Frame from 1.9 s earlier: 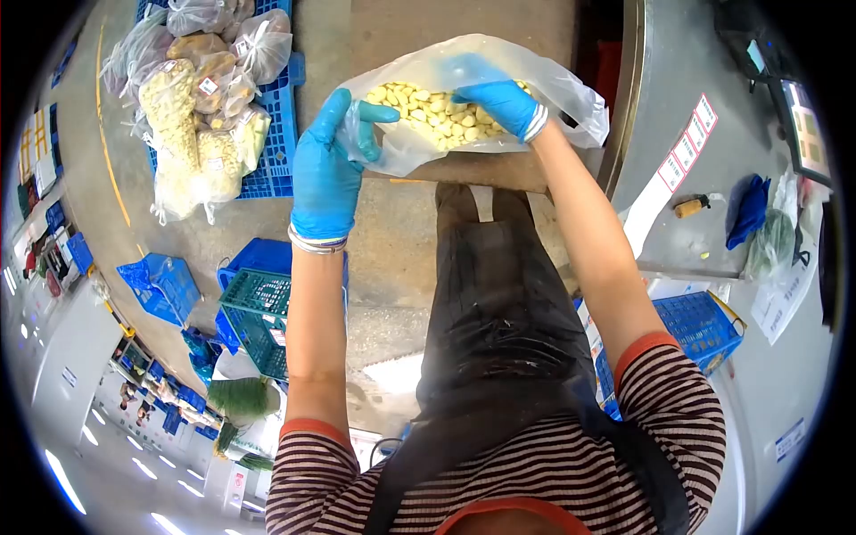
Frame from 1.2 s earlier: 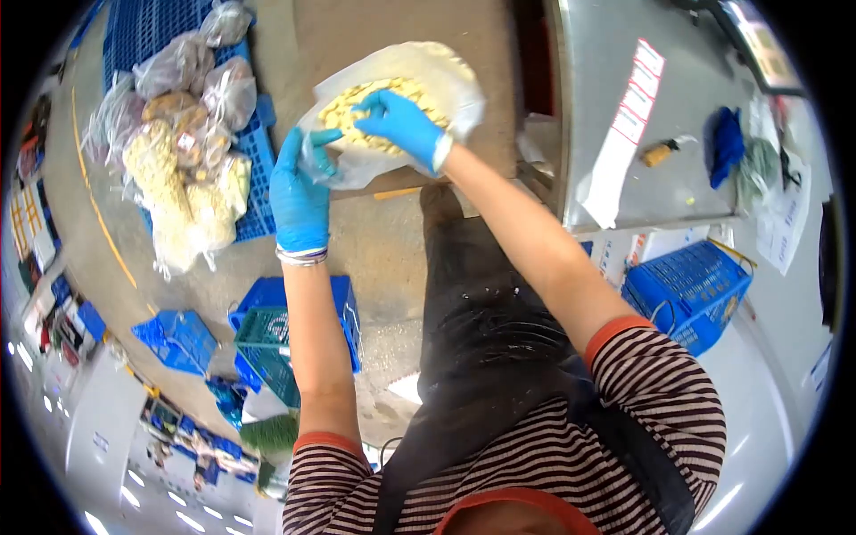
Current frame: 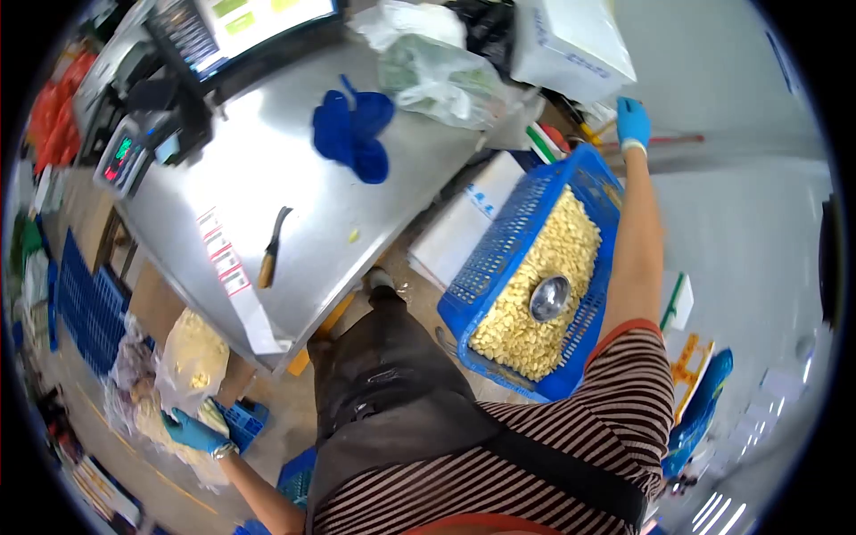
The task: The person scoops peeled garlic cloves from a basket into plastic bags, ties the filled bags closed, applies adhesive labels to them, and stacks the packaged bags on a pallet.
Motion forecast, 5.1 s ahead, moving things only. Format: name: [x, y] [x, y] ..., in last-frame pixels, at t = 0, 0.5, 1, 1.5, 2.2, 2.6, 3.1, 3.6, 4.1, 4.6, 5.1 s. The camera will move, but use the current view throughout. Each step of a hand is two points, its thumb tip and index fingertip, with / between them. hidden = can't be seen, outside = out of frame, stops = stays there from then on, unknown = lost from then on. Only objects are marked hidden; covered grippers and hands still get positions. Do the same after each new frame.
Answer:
clear plastic bag of peeled garlic: [193, 361] [193, 361] [185, 366] [180, 370] [178, 377] [178, 377] [177, 375] [172, 369] [203, 343] stops
left hand: [172, 406]/[163, 405] [191, 446]/[188, 446] [177, 408]/[178, 404] [184, 417]/[186, 412] [188, 431]/[192, 428] [183, 430]/[190, 427] [171, 409]/[174, 402] [167, 399]/[151, 382] [203, 389]/[203, 386] [195, 392]/[197, 389] [175, 368]/[170, 350]
right hand: [622, 100]/[623, 99] [255, 348]/[252, 345] [181, 382]/[174, 376] [180, 368]/[182, 365] [187, 392]/[185, 385] [505, 274]/[520, 249] [177, 380]/[179, 360] [160, 390]/[154, 377] [181, 315]/[185, 313] [185, 317]/[189, 313] [177, 359]/[177, 356]

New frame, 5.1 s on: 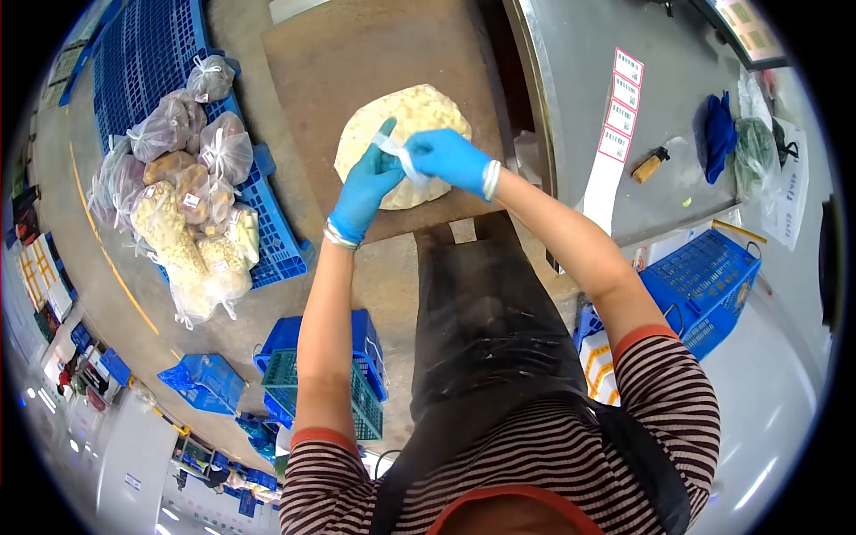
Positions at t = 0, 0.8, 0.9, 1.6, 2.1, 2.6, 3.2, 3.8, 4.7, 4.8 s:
clear plastic bag of peeled garlic: [401, 144] [406, 146] [409, 148] [409, 148] [409, 148] [409, 148] [392, 154] [277, 235] [139, 302] [140, 295]
red-bordered adhesive label: [614, 144] [614, 144] [614, 144] [614, 144] [624, 170] [685, 127] [385, 131] [327, 179] hidden hidden
strip of label backing paper: [613, 150] [613, 150] [613, 150] [617, 169] [617, 175] [613, 164] [602, 157] stops
left hand: [412, 169]/[402, 130] [444, 214]/[434, 190] [490, 221]/[482, 198] [625, 192]/[618, 189] [622, 190]/[617, 181] [615, 188]/[605, 176] [428, 203]/[429, 207] [348, 250]/[364, 258] [202, 279]/[206, 273] [261, 264]/[269, 259]
right hand: [409, 153]/[402, 148] [460, 157]/[461, 113] [528, 196]/[532, 150] [636, 229]/[636, 218] [641, 172]/[641, 173] [702, 130]/[699, 128] [390, 147]/[386, 141] [359, 137]/[347, 96] [353, 285]/[351, 251] [371, 319]/[372, 284]

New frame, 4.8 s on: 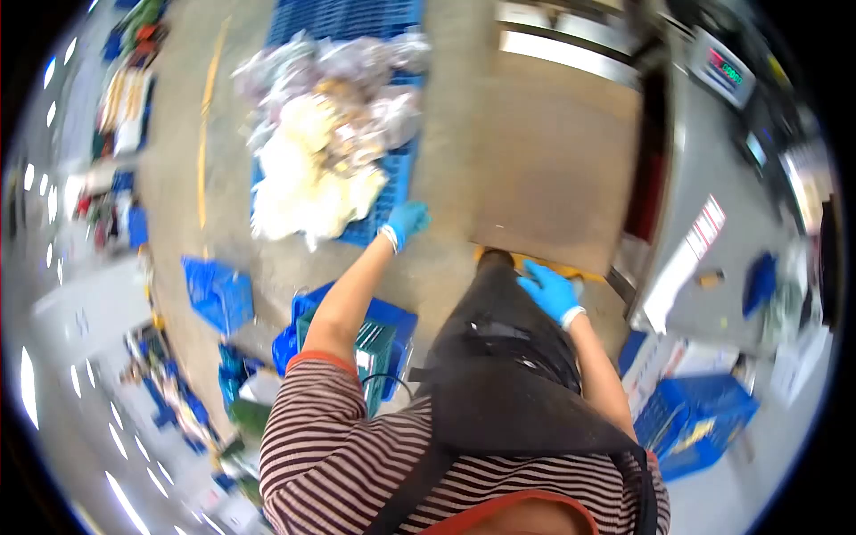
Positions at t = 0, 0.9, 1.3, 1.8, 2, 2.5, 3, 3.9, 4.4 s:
clear plastic bag for peeled garlic: hidden hidden hidden hidden [719, 336] [715, 337] [710, 339] [675, 398] [643, 423]
left hand: [422, 208]/[428, 210] [657, 262]/[632, 262] [655, 265]/[639, 248] [656, 265]/[633, 258] [668, 278]/[646, 266] [658, 280]/[651, 264] [639, 255]/[635, 242] [677, 388]/[681, 386] [677, 435]/[680, 431]
right hand: [521, 282]/[526, 262] [677, 340]/[673, 335] [665, 296]/[663, 291] [677, 313]/[673, 308] [715, 334]/[714, 335] [719, 317]/[716, 317] [699, 344]/[693, 342] [641, 437]/[637, 432] [629, 437]/[635, 430]

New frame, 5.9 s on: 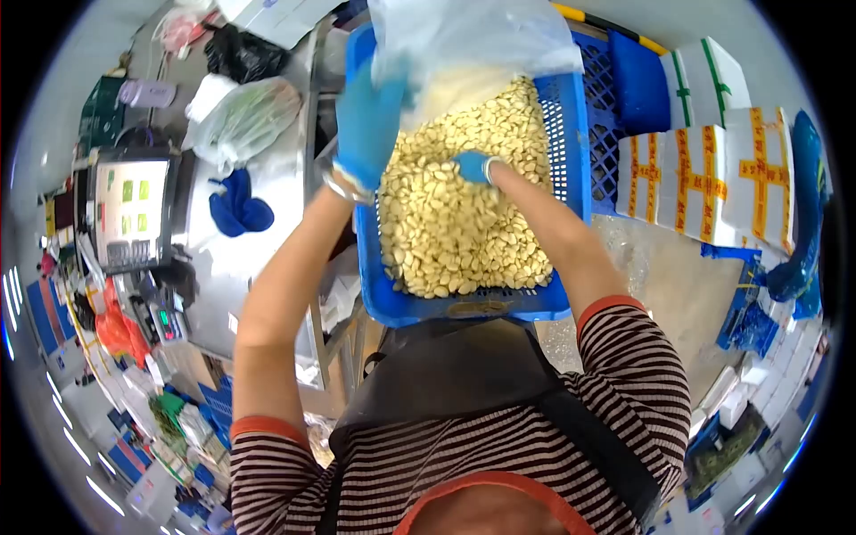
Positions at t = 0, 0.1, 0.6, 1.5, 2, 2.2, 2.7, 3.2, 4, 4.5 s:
clear plastic bag for peeled garlic: [468, 47] [465, 63] [433, 111] [435, 119] [419, 110] [412, 117] [411, 115] [405, 112] [419, 113] [416, 108]
small steel bowl: [441, 190] [446, 203] [493, 139] [476, 228] [453, 110] [481, 194] [472, 214] stops
left hand: [401, 83]/[406, 70] [405, 127]/[407, 118] [433, 201]/[427, 178] [376, 171]/[387, 180] [369, 146]/[392, 159] [362, 150]/[387, 168] [347, 142]/[370, 149] stops
right hand: [457, 172]/[450, 165] [468, 192]/[466, 190] [493, 145]/[486, 136] [490, 204]/[479, 203] [487, 122]/[474, 91] [502, 197]/[494, 180] [453, 179]/[461, 180] [425, 83]/[419, 86] [442, 80]/[443, 79] [459, 92]/[449, 99]

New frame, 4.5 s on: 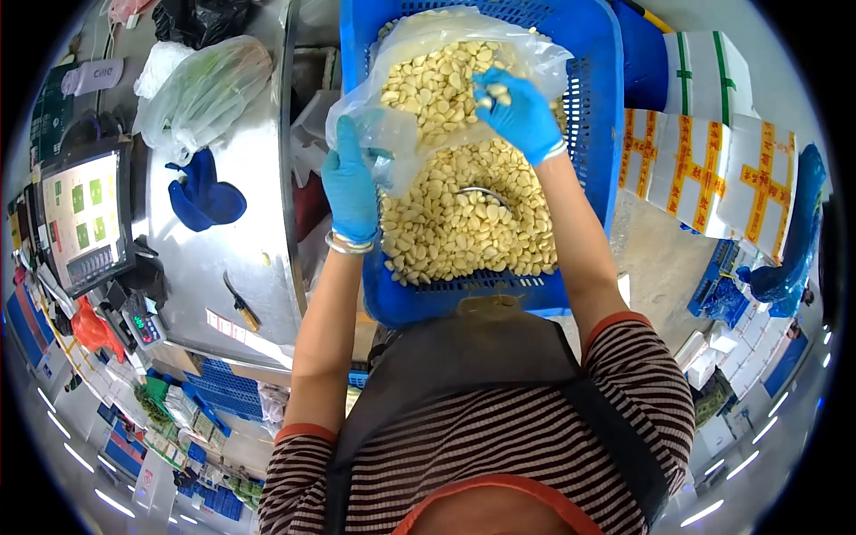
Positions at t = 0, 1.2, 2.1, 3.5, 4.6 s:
small steel bowl: [483, 201] [483, 201] [483, 201] [479, 196] [472, 71]
left hand: [346, 124]/[373, 128] [352, 135]/[377, 139] [351, 133]/[377, 135] [355, 133]/[380, 135] [372, 112]/[396, 122]
right hand: [495, 69]/[480, 75] outside/[517, 3] [503, 94]/[491, 100] [487, 201]/[479, 177] [515, 94]/[512, 59]

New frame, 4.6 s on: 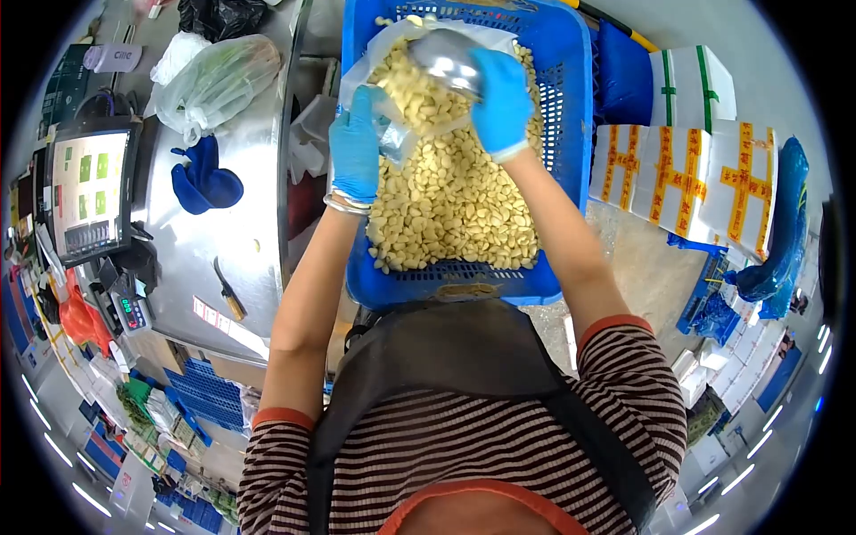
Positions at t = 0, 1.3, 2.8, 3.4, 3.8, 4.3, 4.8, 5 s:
clear plastic bag for peeled garlic: [417, 83] [427, 78] [432, 93] [299, 446] [249, 512] [248, 428] [249, 416] [249, 416]
small steel bowl: [448, 63] [490, 162] [475, 195] [475, 195] [475, 195] hidden hidden hidden
left hand: [364, 94]/[384, 106] [369, 102]/[389, 110] [365, 117]/[383, 132] [196, 525]/[210, 512] [242, 528]/[244, 522] [255, 448]/[258, 446] stops
right hand: [487, 85]/[482, 54] [504, 174]/[506, 152] [500, 52]/[506, 49] [745, 432]/[695, 393] [221, 505]/[217, 499] [230, 420]/[234, 417] [249, 421]/[247, 408] [277, 420]/[279, 410]

